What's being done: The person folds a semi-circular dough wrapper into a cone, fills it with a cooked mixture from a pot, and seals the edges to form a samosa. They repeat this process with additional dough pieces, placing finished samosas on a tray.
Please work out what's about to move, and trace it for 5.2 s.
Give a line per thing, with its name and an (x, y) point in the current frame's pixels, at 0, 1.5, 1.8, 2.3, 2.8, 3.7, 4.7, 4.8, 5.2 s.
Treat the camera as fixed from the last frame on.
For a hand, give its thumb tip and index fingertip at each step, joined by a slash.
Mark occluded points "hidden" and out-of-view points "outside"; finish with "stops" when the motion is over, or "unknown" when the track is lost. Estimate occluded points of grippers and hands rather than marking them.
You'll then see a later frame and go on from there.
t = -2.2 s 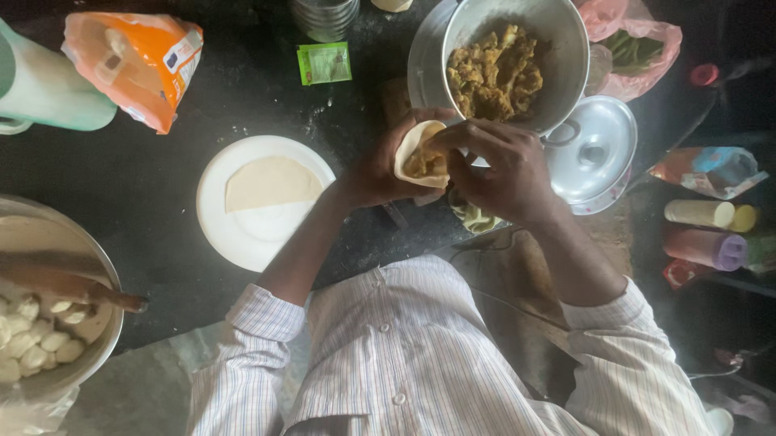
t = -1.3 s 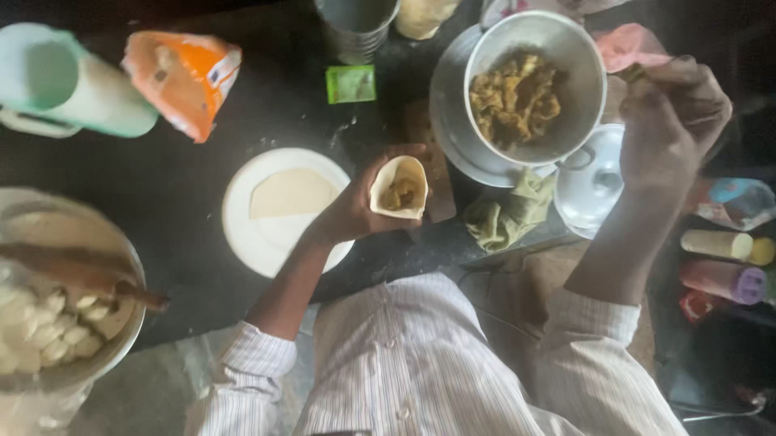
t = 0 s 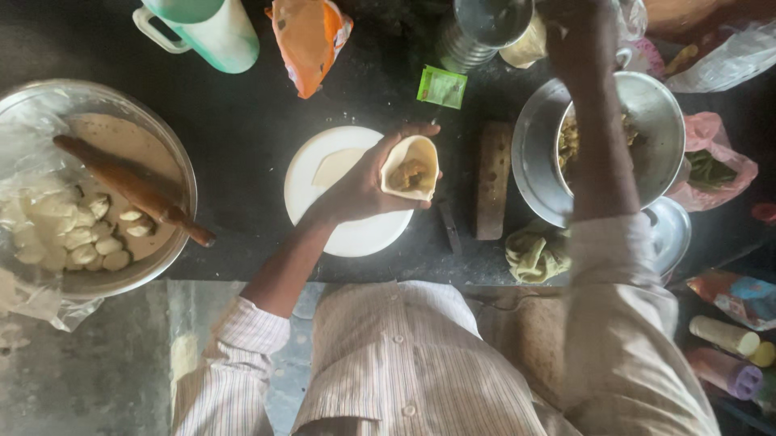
filled dough samosa: (410, 168) (434, 183) (437, 185) (454, 177) (453, 174) (457, 173) (485, 180) (488, 183) (505, 185)
left hand: (427, 213)/(435, 130) (441, 239)/(472, 142) (446, 234)/(469, 126) (465, 218)/(490, 116) (467, 221)/(496, 105) (463, 222)/(480, 89) (493, 220)/(515, 111) (496, 222)/(517, 116) (515, 223)/(530, 121)
right hand: (551, 33)/(536, 18) (447, 208)/(446, 197) (446, 236)/(445, 226) (413, 256)/(409, 231) (474, 225)/(482, 195) (477, 206)/(482, 168) (674, 152)/(673, 137) (677, 141)/(675, 124) (635, 123)/(643, 94)

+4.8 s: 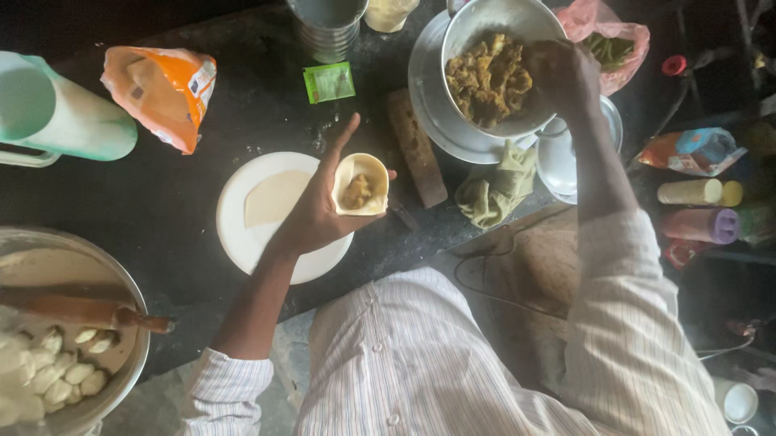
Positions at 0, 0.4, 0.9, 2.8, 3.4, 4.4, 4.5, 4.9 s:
filled dough samosa: (360, 185) (380, 179) (386, 168) (276, 189) (284, 169) (238, 233) (234, 239) (261, 259)
left hand: (386, 216)/(356, 114) (404, 208)/(373, 112) (411, 197)/(378, 102) (309, 215)/(248, 124) (322, 206)/(254, 104) (271, 258)/(204, 170) (269, 263)/(201, 184) (285, 288)/(242, 197)
right hand: (533, 58)/(525, 44) (496, 55)/(489, 27) (513, 45)/(514, 28) outside (316, 188)/(302, 155) (414, 264)/(404, 239) (444, 248)/(441, 226) (468, 198)/(464, 190)

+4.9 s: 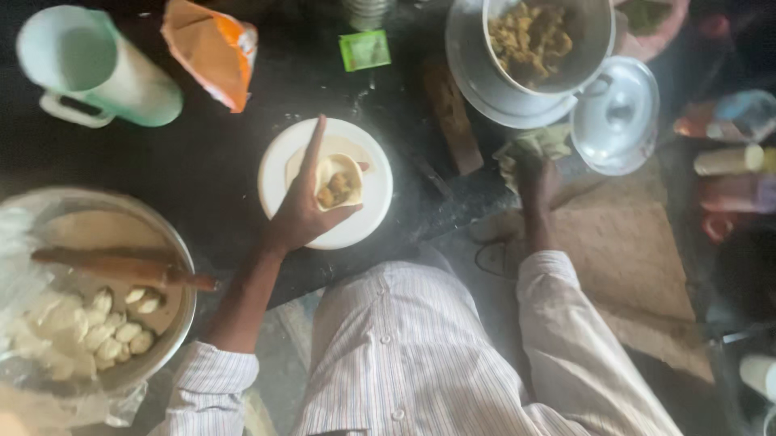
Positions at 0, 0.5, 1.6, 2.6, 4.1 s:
filled dough samosa: (338, 183) (347, 207) (328, 210) (337, 219) (330, 215)
left hand: (359, 212)/(322, 120) (366, 222)/(323, 155) (323, 224)/(306, 212) (333, 230)/(331, 225) (326, 231)/(325, 223)
right hand: (514, 151)/(509, 144) (518, 144)/(529, 135) (347, 205)/(336, 196) (337, 229)/(343, 210) (353, 208)/(350, 209)

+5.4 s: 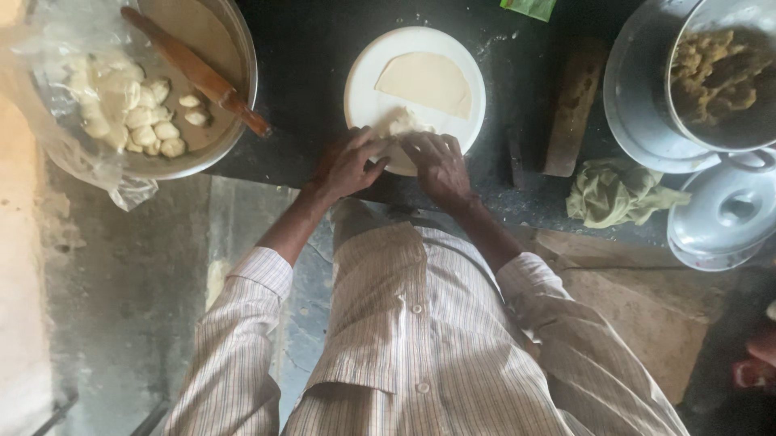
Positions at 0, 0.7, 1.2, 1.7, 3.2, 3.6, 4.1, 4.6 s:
filled dough samosa: (400, 126) (378, 116) (377, 109) (384, 109) (392, 106) (390, 100) (386, 101) (383, 102)
left hand: (387, 161)/(394, 139) (353, 149)/(365, 127) (355, 143)/(367, 124) (370, 141)/(384, 121) (376, 122)/(393, 116) (363, 123)/(373, 112) (352, 121)/(362, 112) (353, 121)/(362, 116)
right hand: (416, 155)/(402, 144) (403, 145)/(390, 130) (417, 128)/(401, 114) (418, 126)/(407, 116) (420, 115)/(422, 110) (410, 135)/(400, 114) (390, 142)/(373, 115) (397, 134)/(391, 118)

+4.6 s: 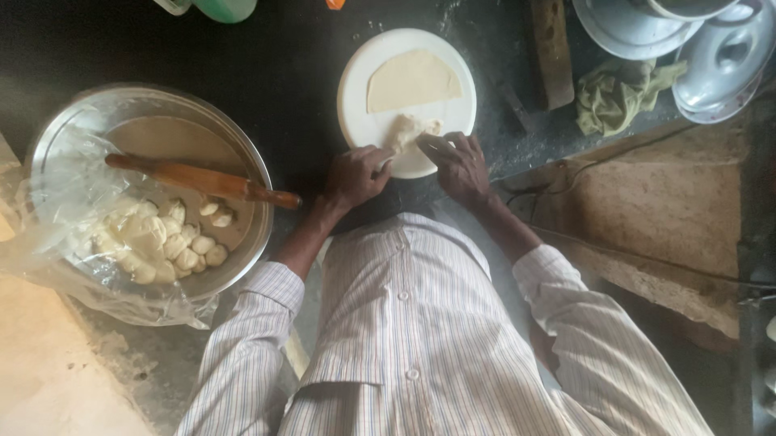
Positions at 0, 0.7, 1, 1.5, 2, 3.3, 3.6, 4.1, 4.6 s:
filled dough samosa: (409, 132) (411, 132) (414, 131) (408, 127) (407, 141) (135, 110) (136, 107) (147, 111) (147, 111)
left hand: (389, 161)/(393, 153) (391, 163)/(391, 153) (391, 145)/(390, 133) (392, 129)/(393, 108) (383, 140)/(387, 122) (138, 288)/(123, 278) (140, 268)/(121, 261) (131, 256)/(119, 242) (254, 187)/(257, 164)
right hand: (437, 155)/(422, 142) (458, 134)/(441, 128) (459, 120)/(446, 117) (412, 148)/(414, 108) (416, 145)/(413, 131) (58, 144)/(31, 123) (67, 132)/(34, 115) (212, 191)/(194, 212) (428, 181)/(422, 174)

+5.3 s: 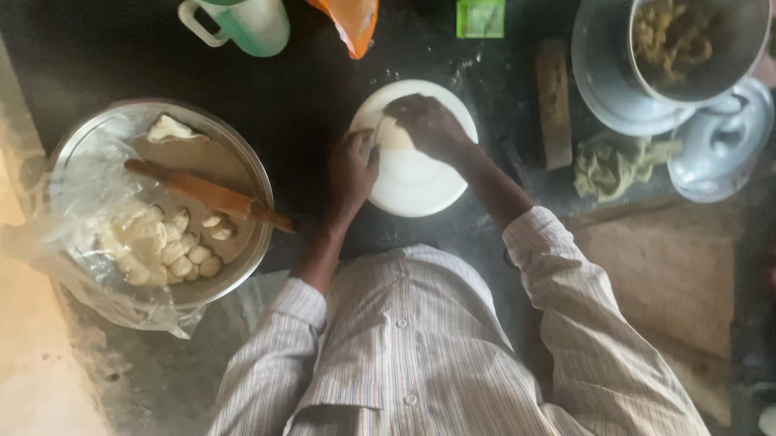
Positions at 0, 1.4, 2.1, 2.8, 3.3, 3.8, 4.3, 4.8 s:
semicircular dough wrapper: (396, 131) (446, 152) (413, 145) (414, 143) (404, 151) stops
left hand: (378, 147)/(372, 132) (450, 182)/(434, 146) (382, 152)/(383, 154) (377, 151)/(377, 152) (373, 155)/(373, 154) (372, 155)/(372, 154) (367, 154)/(367, 153) (363, 150)/(366, 153)
right hand: (403, 124)/(389, 111) (448, 146)/(444, 136) (451, 118)/(455, 113) (453, 115)/(457, 94) (440, 161)/(440, 144) (442, 169)/(433, 164) (440, 153)/(438, 144) outside

